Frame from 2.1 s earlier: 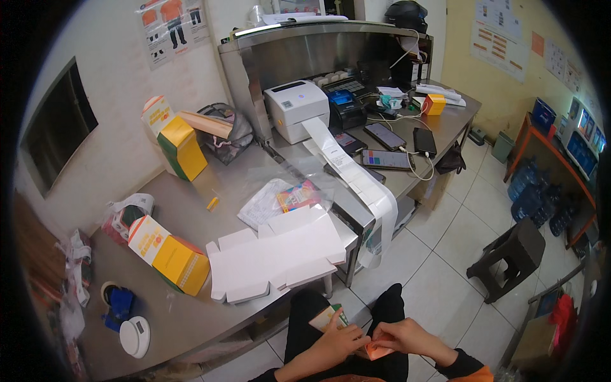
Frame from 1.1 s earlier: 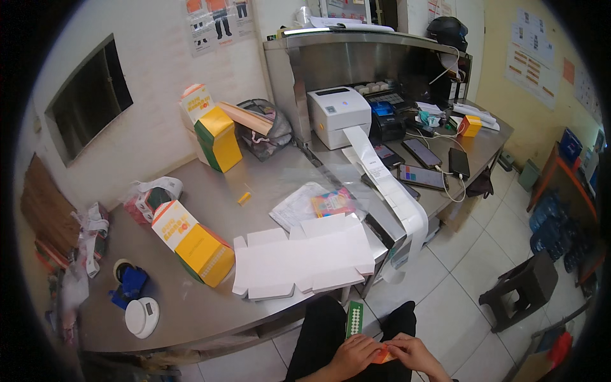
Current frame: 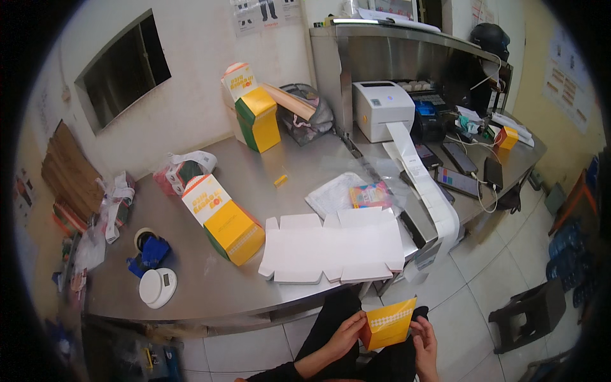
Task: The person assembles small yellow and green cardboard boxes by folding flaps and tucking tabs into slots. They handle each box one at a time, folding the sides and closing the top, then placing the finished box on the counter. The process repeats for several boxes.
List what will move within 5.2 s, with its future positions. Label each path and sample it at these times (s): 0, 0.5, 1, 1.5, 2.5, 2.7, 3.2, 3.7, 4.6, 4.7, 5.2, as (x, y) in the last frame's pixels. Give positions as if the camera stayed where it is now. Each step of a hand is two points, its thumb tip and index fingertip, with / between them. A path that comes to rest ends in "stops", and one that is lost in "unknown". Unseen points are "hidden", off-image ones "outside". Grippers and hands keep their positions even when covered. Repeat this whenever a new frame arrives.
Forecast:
yellow and green cardboard box: (389, 325) (381, 338) (380, 344) (391, 338) (361, 353) (367, 348) (375, 357) (379, 363) (398, 323) (400, 339) (374, 346)
left hand: (362, 318)/(370, 320) (350, 320)/(359, 320) (379, 340)/(376, 338) (380, 345)/(383, 346) (342, 358)/(348, 356) (357, 350)/(362, 345) (364, 355)/(367, 347) (369, 357)/(374, 352) (363, 348)/(363, 343) (365, 362)/(374, 351) (363, 331)/(365, 331)
right hand: (415, 335)/(421, 318) (405, 349)/(406, 343) (394, 353)/(395, 348) (389, 354)/(391, 350) (376, 357)/(375, 349) (382, 351)/(381, 340) (379, 352)/(383, 348) (379, 355)/(377, 352) (413, 331)/(423, 315) (410, 332)/(416, 316) (384, 344)/(393, 330)

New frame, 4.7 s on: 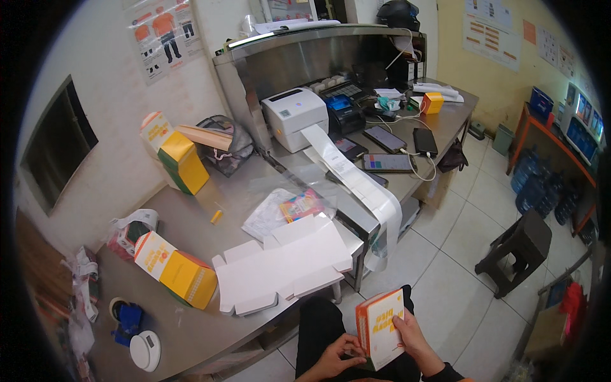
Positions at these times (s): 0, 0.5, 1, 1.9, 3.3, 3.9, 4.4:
yellow and green cardboard box: (382, 329) (360, 343) (362, 356) (245, 316) (192, 274) (207, 283) (195, 274)
left hand: (358, 360)/(362, 348) (343, 333)/(346, 333) (347, 336)/(353, 329) (237, 333)/(194, 306) (170, 274)/(161, 275) (177, 257)/(173, 242) (167, 256)/(158, 244)
right hand: (389, 320)/(390, 303) (368, 339)/(371, 323) (367, 333)/(362, 322) (225, 297)/(228, 292) (171, 252)/(175, 237) (166, 266)/(171, 261) (251, 313)/(246, 298)

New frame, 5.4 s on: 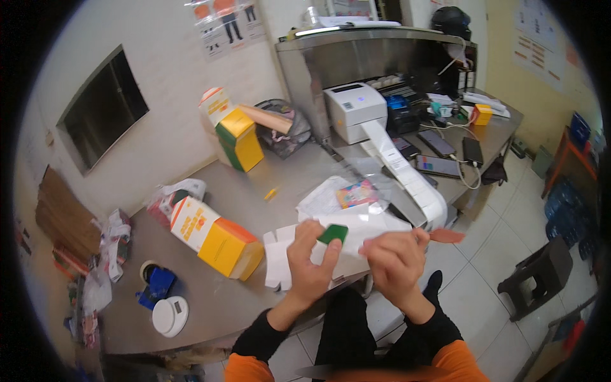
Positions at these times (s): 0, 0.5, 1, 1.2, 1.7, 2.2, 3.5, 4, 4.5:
yellow and green cardboard box: (358, 239) (430, 298) (399, 315) (412, 303) (391, 319) (405, 318) (399, 345) (413, 341) (402, 335)
left hand: (337, 243)/(333, 235) (424, 307)/(427, 302) (413, 321)/(401, 293) (407, 309)/(386, 279) (405, 324)/(407, 318) (412, 327)/(418, 320) (417, 362)/(421, 358) (423, 358)/(425, 356) (415, 354)/(417, 353)
right hand: (365, 254)/(365, 254) (432, 312)/(436, 308) (412, 316)/(410, 320) (442, 304)/(429, 309) (413, 311)/(414, 311) (423, 318)/(420, 319) (418, 367)/(419, 368) (421, 372)/(415, 373) (415, 361)/(409, 360)

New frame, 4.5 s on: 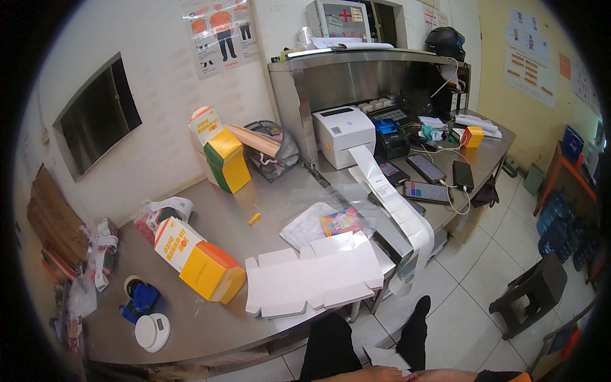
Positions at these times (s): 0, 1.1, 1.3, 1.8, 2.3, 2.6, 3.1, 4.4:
yellow and green cardboard box: (387, 361) (390, 321) (387, 333) (400, 337) (387, 355) (379, 359) (375, 354) (386, 363)
left hand: (399, 381)/(402, 380) (413, 342)/(413, 324) (413, 341)/(408, 335) (401, 357)/(414, 346) (367, 367)/(381, 359) (382, 360)/(383, 353) (384, 362)/(386, 358) (385, 364)/(394, 353)
right hand: outside (435, 343)/(437, 338) (432, 348)/(431, 343) (421, 356)/(421, 354) (414, 364)/(419, 353) (402, 353)/(404, 349) (400, 351)/(402, 351) (397, 355)/(389, 354)

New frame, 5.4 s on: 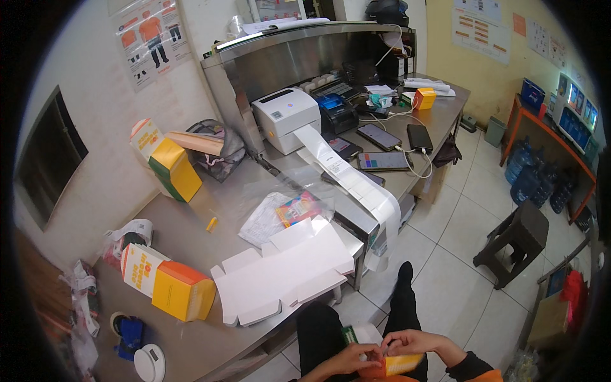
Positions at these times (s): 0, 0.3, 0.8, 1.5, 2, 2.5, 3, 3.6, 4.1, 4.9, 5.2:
yellow and green cardboard box: (384, 356) (385, 362) (376, 344) (374, 338) (380, 328) (365, 358) (355, 369) (368, 357) (364, 354) (375, 346) (377, 349)
left hand: (377, 364)/(379, 362) (360, 361)/(364, 360) (363, 336)/(365, 333) (359, 327)/(357, 330) (364, 330)/(372, 328) (346, 349)/(351, 349) (336, 364)/(348, 352) (361, 354)/(364, 345) (355, 350)/(357, 345) (364, 353)/(368, 347) (365, 354)/(373, 346)
right hand: (390, 354)/(380, 351) (406, 356)/(393, 348) (382, 339)/(378, 330) (379, 338)/(377, 336) (376, 338)/(376, 335) (375, 345)/(376, 331) (366, 353)/(366, 351) (368, 347)/(367, 344) (367, 343)/(368, 339) (367, 346)/(362, 343) (373, 345)/(367, 343)

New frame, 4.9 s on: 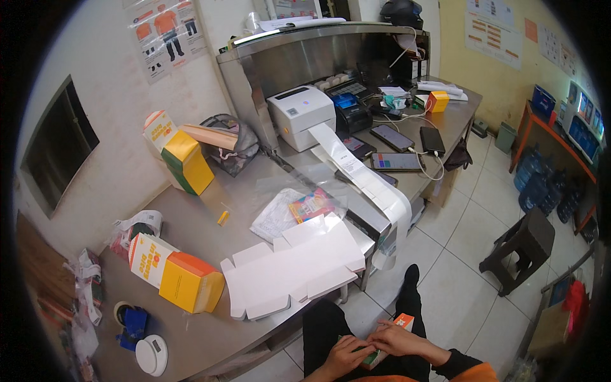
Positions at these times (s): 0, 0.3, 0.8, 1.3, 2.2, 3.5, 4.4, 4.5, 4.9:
yellow and green cardboard box: (380, 346) (381, 348) (369, 349) (357, 355) (365, 354) (213, 324) (185, 274) (185, 274) (192, 270)
left hand: (368, 352)/(373, 346) (370, 353)/(378, 345) (369, 359)/(370, 360) (339, 380)/(343, 376) (346, 326)/(350, 320) (219, 332)/(186, 316) (177, 280)/(165, 275) (178, 279)/(167, 276) (179, 273)/(178, 278)
right hand: (372, 345)/(367, 342) (378, 345)/(372, 343) (387, 332)/(380, 324) (370, 341)/(369, 321) (371, 324)/(368, 318) (211, 316)/(191, 293) (181, 258)/(176, 247) (181, 258)/(175, 248) (180, 253)/(184, 236)

